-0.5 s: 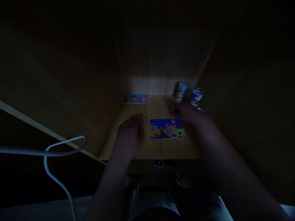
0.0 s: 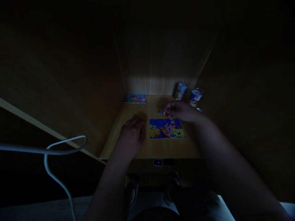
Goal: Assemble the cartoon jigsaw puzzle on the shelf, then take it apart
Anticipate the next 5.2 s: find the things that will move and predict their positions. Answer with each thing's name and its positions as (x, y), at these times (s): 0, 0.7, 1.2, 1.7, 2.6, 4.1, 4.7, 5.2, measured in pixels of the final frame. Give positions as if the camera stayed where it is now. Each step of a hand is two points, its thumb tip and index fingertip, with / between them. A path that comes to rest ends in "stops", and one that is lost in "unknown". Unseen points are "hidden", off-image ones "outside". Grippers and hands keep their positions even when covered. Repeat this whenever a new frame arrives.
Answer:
small jigsaw piece: (165, 114) (164, 119) (163, 121) (161, 125) (159, 131) (158, 130) hidden hidden
left hand: (143, 127)/(147, 125) (145, 133)/(155, 132) (146, 135)/(158, 136) (147, 135)/(158, 136) (148, 135)/(159, 136) (148, 135)/(159, 136) (138, 130)/(142, 120) (135, 129)/(139, 119)
right hand: (164, 112)/(165, 113) (163, 120)/(161, 118) (164, 124)/(162, 122) (162, 125)/(160, 123) (159, 132)/(159, 129) (159, 131)/(159, 129) (165, 112)/(161, 112) (162, 117)/(162, 117)

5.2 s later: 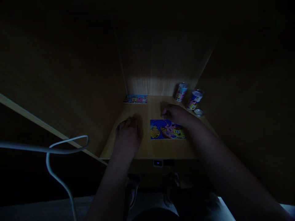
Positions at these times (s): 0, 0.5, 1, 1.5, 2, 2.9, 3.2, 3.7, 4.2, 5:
small blue-green jigsaw piece: (161, 115) (160, 114) (159, 119) (159, 119) (158, 119) (152, 128) (152, 128) (155, 124) (154, 126) (152, 126)
left hand: (136, 129)/(140, 119) (136, 129)/(140, 120) (136, 130)/(141, 122) (136, 130)/(142, 123) (137, 130)/(141, 122) (137, 129)/(141, 123) (137, 129)/(141, 123) (139, 129)/(144, 123) (149, 134)/(157, 135) (140, 130)/(147, 125)
right hand: (163, 117)/(162, 117) (161, 116)/(160, 115) (159, 119)/(158, 118) (159, 121)/(159, 119) (159, 122)/(158, 118) (155, 130)/(155, 128) (154, 130)/(154, 128) (155, 126)/(154, 125) (156, 129)/(155, 127) (154, 128)/(154, 127)

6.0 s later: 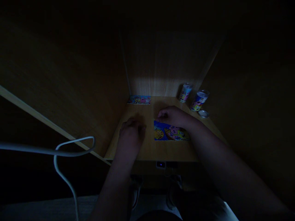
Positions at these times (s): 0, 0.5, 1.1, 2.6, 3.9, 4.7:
dark blue cartoon jigsaw puzzle: (171, 131) (171, 131) (171, 131) (171, 131) (157, 121) (146, 119)
small yellow jigsaw piece: hidden (147, 129) (150, 125) (158, 132) hidden hidden
left hand: (143, 128)/(143, 129) (144, 128)/(146, 128) (150, 128)/(148, 127) (151, 135)/(160, 139) (148, 129)/(151, 127) (150, 129)/(150, 124)
right hand: (157, 120)/(158, 121) (156, 120)/(156, 121) (151, 127)/(152, 126) (159, 134)/(163, 133) (169, 103)/(170, 108) (150, 111)/(148, 108)

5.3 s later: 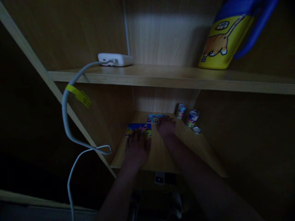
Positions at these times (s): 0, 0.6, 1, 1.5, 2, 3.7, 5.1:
dark blue cartoon jigsaw puzzle: (139, 130) (140, 125) (140, 120) (141, 115) stops
light blue cartoon jigsaw puzzle: (157, 119) (167, 129) (170, 129) (168, 129) (167, 129) (159, 134) (160, 134)
left hand: (148, 141)/(143, 132) (152, 136)/(144, 128) (153, 129)/(145, 122) (151, 122)/(145, 117) (153, 119)/(151, 118) (154, 136)/(157, 135) (151, 125)/(150, 126)
right hand: (160, 119)/(162, 120) (170, 131)/(172, 129) (164, 135)/(163, 133) (163, 136)/(162, 134) (165, 134)/(168, 128) (169, 130)/(168, 126) (169, 128)/(168, 128)

